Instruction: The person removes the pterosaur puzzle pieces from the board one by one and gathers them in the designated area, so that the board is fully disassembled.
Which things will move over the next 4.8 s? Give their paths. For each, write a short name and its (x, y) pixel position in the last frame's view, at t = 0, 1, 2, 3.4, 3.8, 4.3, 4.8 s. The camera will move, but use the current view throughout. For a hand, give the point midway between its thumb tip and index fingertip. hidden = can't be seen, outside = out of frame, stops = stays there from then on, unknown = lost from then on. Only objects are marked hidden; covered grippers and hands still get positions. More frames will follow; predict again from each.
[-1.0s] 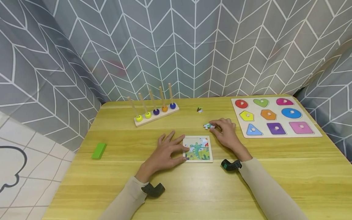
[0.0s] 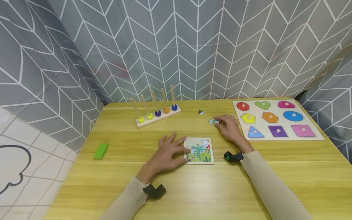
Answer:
teal and white jigsaw piece: (213, 122) (213, 115) (213, 112) (212, 111) (212, 111) (209, 111) (208, 111)
right hand: (214, 121) (214, 114) (210, 111) (209, 109) (212, 112) (209, 111) (210, 109)

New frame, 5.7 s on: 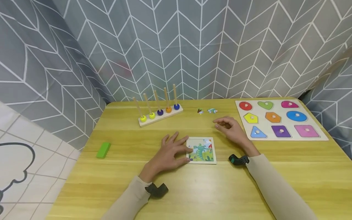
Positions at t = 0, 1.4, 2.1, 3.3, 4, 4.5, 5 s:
right hand: (213, 124) (204, 147) (204, 148) (204, 145) stops

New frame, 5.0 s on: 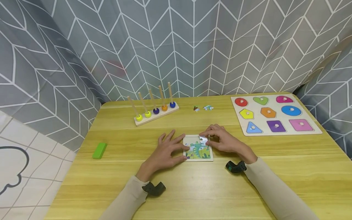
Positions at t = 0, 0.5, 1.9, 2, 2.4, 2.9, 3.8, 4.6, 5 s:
pale blue jigsaw piece with red tip: (203, 140) (203, 139) (216, 128) (217, 128) (220, 126) (221, 123) (223, 115) (220, 110) (219, 108)
right hand: (201, 141) (201, 140) (215, 129) (216, 128) (220, 126) (220, 123) (223, 116) (220, 110) (219, 108)

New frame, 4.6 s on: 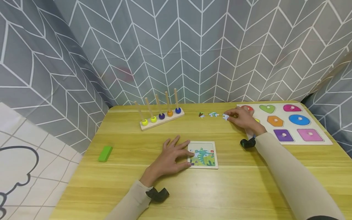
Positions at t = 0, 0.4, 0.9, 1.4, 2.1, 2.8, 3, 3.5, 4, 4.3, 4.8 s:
right hand: (226, 116) (225, 114) (224, 113) (227, 113) (227, 119) (221, 125) (217, 128) (206, 136) (197, 151) stops

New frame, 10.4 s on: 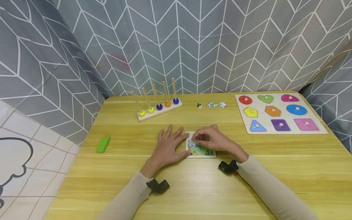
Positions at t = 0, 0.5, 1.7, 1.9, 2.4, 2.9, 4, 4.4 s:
light blue jigsaw piece: (193, 143) (192, 143) (205, 128) (208, 125) (210, 123) (210, 123) (209, 122) (204, 120)
right hand: (193, 143) (192, 142) (206, 126) (209, 123) (213, 120) (212, 123) (209, 123) (205, 120)

